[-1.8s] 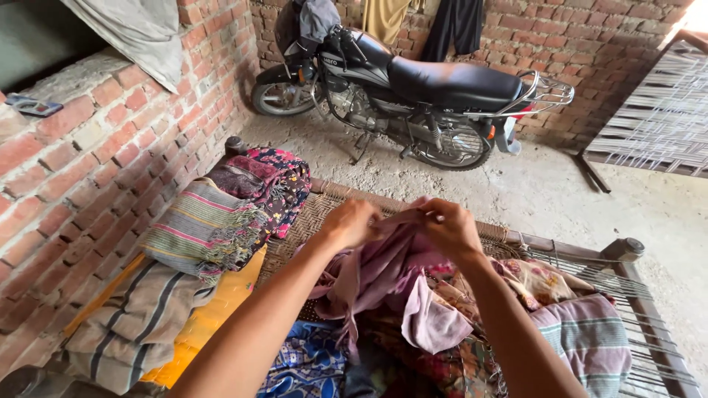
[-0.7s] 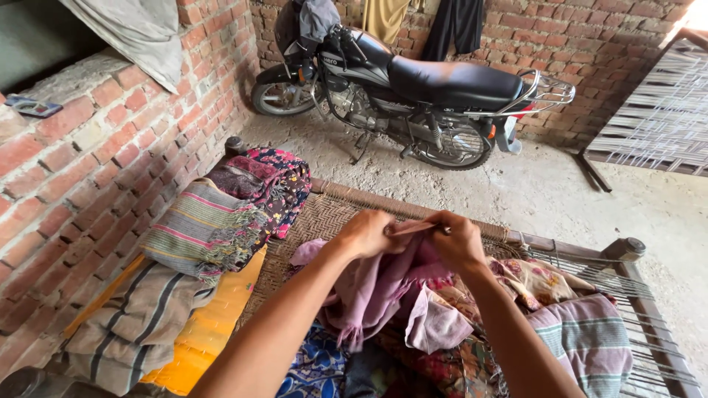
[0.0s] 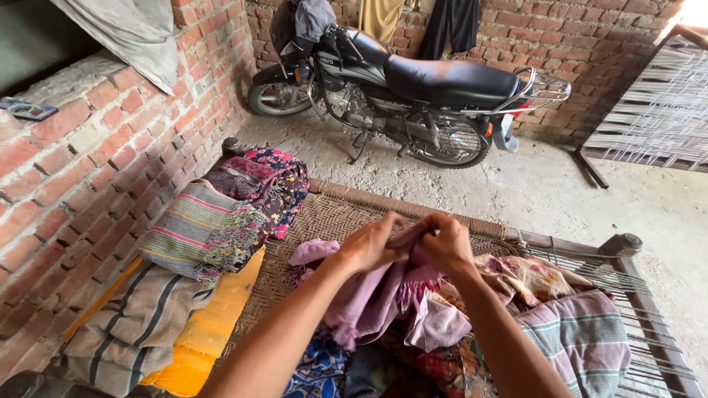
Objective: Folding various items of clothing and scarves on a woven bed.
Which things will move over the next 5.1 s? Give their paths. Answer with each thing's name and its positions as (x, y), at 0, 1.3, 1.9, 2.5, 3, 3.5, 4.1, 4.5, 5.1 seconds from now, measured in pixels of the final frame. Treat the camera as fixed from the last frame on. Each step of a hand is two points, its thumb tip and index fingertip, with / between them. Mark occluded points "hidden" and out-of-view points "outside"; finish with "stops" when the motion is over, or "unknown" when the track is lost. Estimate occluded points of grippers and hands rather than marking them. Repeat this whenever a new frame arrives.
pink fringed scarf: (382, 287) (380, 299) (382, 292) (371, 287) (371, 263) (366, 267) (360, 264) (351, 239) (351, 201)
left hand: (402, 254)/(397, 225) (404, 249)/(406, 245) (383, 232)/(393, 236) (369, 203)/(375, 210) (319, 181)/(326, 180) (353, 215)/(348, 209) (355, 179)/(361, 183) (317, 146)/(332, 146) (269, 86)/(279, 87)
right hand: (424, 233)/(418, 226) (411, 246)/(405, 238) (401, 250)/(396, 236) (377, 250)/(385, 241) (408, 209)/(406, 207) (379, 213)/(379, 207) (354, 229)/(359, 217) (360, 214)/(361, 203) (407, 167)/(409, 163)

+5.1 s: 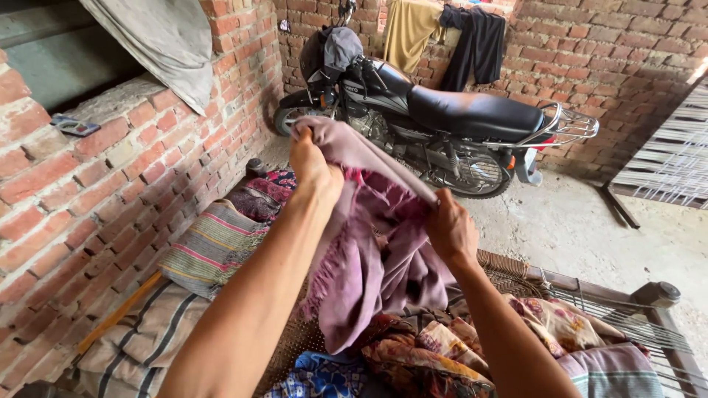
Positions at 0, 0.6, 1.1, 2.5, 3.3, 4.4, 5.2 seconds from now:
pink fringed scarf: (374, 238) (363, 216) (359, 236) (355, 237) (355, 245) stops
left hand: (302, 123)/(312, 125) (291, 96)/(292, 92) (312, 114)/(303, 110) (298, 118)/(272, 120) (313, 136)/(325, 132) (365, 139)/(383, 96) (353, 113)/(351, 87)
right hand: (432, 206)/(434, 202) (473, 203)/(474, 202) (418, 213)/(423, 204) (433, 220)/(435, 217) (450, 179)/(443, 176) (413, 212)/(396, 214) (401, 210)/(401, 214)

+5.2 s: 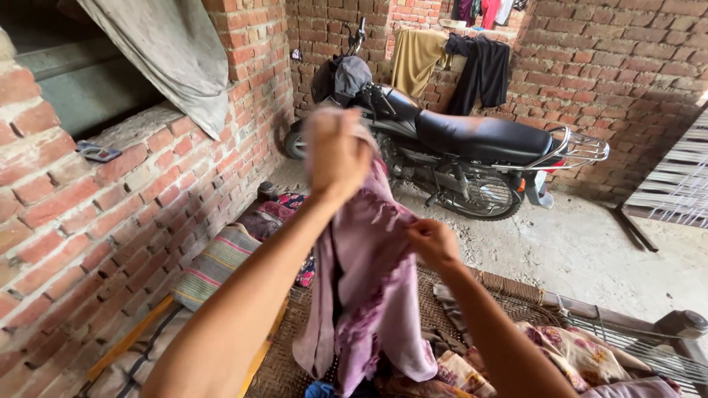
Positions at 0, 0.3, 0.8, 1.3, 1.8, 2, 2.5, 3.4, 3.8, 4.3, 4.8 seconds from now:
pink fringed scarf: (367, 271) (360, 268) (363, 287) (380, 307) (377, 300) (366, 303) (369, 304) (372, 311) (376, 313) (373, 305) (370, 309)
left hand: (363, 140)/(361, 116) (309, 127)/(316, 139) (358, 171)/(348, 163) (410, 241)/(410, 213) (402, 217)/(393, 207) (398, 214)/(388, 208) (391, 216)/(380, 211) (405, 231)/(391, 224) (398, 226)/(383, 218) (388, 219)/(372, 215) (397, 222)/(384, 217)
right hand: (409, 234)/(409, 237) (452, 203)/(450, 205) (432, 212)/(434, 207) (408, 227)/(416, 224) (409, 233)/(418, 226) (401, 242)/(407, 237) (421, 243)/(423, 248) (416, 267)/(413, 266) (423, 262)/(419, 256) (429, 259)/(429, 254) (419, 264)/(416, 259)

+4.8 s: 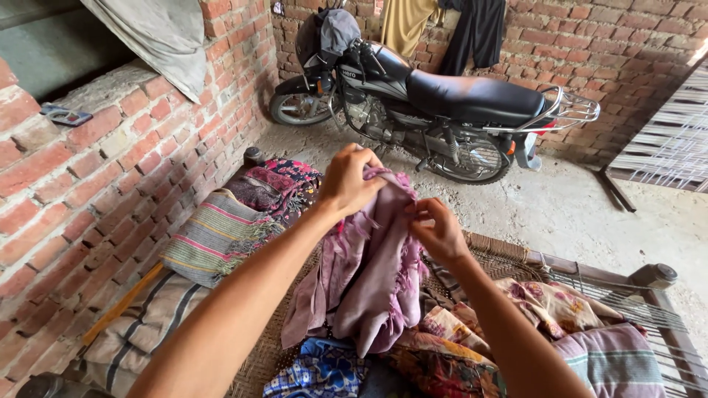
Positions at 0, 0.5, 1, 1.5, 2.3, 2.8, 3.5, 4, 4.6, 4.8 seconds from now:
pink fringed scarf: (365, 265) (367, 255) (368, 265) (368, 261) (365, 262) (360, 268) (366, 287) (369, 268) (360, 278) (357, 279)
left hand: (391, 179)/(378, 175) (365, 164)/(357, 161) (385, 173)/(383, 162) (370, 175)/(374, 163) (370, 179)/(367, 172) (380, 179)/(376, 171) (382, 219)/(389, 203) (380, 187)/(374, 184) (391, 195)/(386, 186) (392, 196)/(387, 186)
right hand: (413, 221)/(411, 217) (420, 200)/(417, 200) (404, 186)/(414, 176) (441, 196)/(433, 191) (425, 216)/(419, 223) (401, 241)/(404, 237) (404, 213)/(400, 209) (451, 202)/(444, 203) (408, 235)/(401, 232) (399, 249)/(396, 239)

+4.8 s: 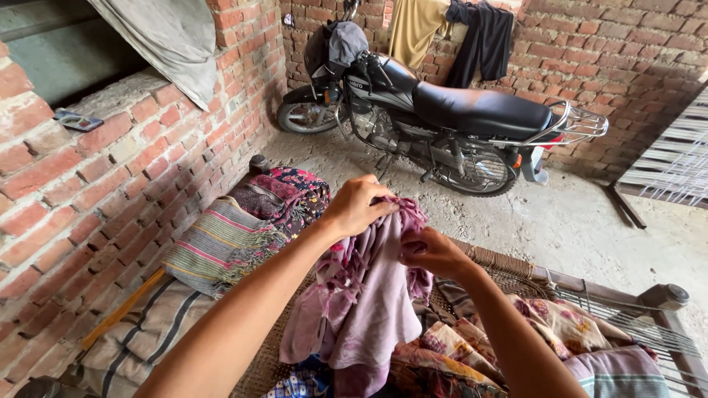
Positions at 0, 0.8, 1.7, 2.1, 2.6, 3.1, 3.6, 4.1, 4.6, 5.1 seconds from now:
pink fringed scarf: (361, 290) (371, 297) (365, 306) (364, 297) (358, 282) (352, 278) (358, 283) (360, 285) (351, 285) (357, 291)
left hand: (398, 207)/(393, 197) (393, 233)/(391, 197) (374, 225)/(380, 224) (376, 208)/(378, 210) (351, 191)/(361, 186) (342, 188)/(347, 182) (345, 193)/(349, 186) (328, 190)/(331, 185) (346, 201)/(351, 194) (325, 220)/(330, 214)
right hand: (403, 261)/(401, 250) (411, 235)/(408, 232) (402, 247)/(404, 250) (408, 252)/(415, 254) (412, 286)/(408, 278) (417, 301)/(418, 286) (427, 264)/(425, 263) (439, 290)/(434, 286) (403, 284)/(382, 266) (437, 255)/(434, 253)

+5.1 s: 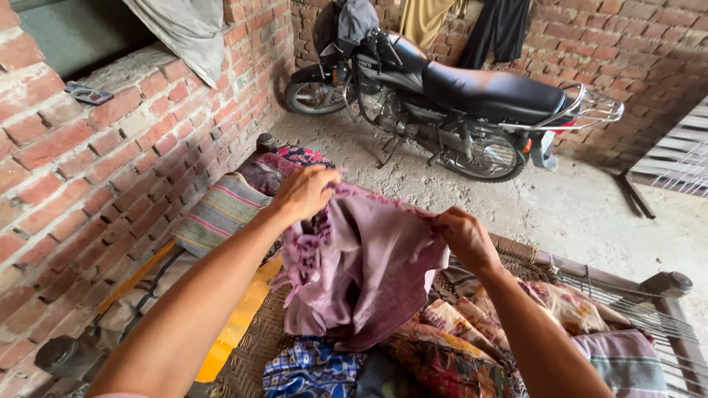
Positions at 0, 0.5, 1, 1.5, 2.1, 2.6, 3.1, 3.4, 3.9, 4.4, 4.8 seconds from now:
pink fringed scarf: (360, 260) (361, 287) (376, 304) (367, 299) (358, 303) (353, 299) (357, 322) (357, 324) (354, 322) (357, 319) (353, 295)
left hand: (330, 190)/(335, 184) (360, 216)/(361, 213) (394, 252)/(391, 248) (368, 237)/(362, 237) (367, 245)/(363, 246) (352, 233)/(345, 234) (385, 283)/(379, 275) (375, 266)/(369, 265) (365, 271)/(365, 267) (361, 266)/(363, 263) (295, 203)/(301, 200)
right hand: (439, 227)/(436, 226) (430, 234)/(427, 232) (421, 235)/(418, 234) (412, 253)/(414, 254) (403, 272)/(398, 277) (404, 277)/(399, 279) (386, 266)/(384, 265) (398, 282)/(389, 263) (398, 279)/(400, 263) (395, 274)/(390, 256) (442, 208)/(441, 207)

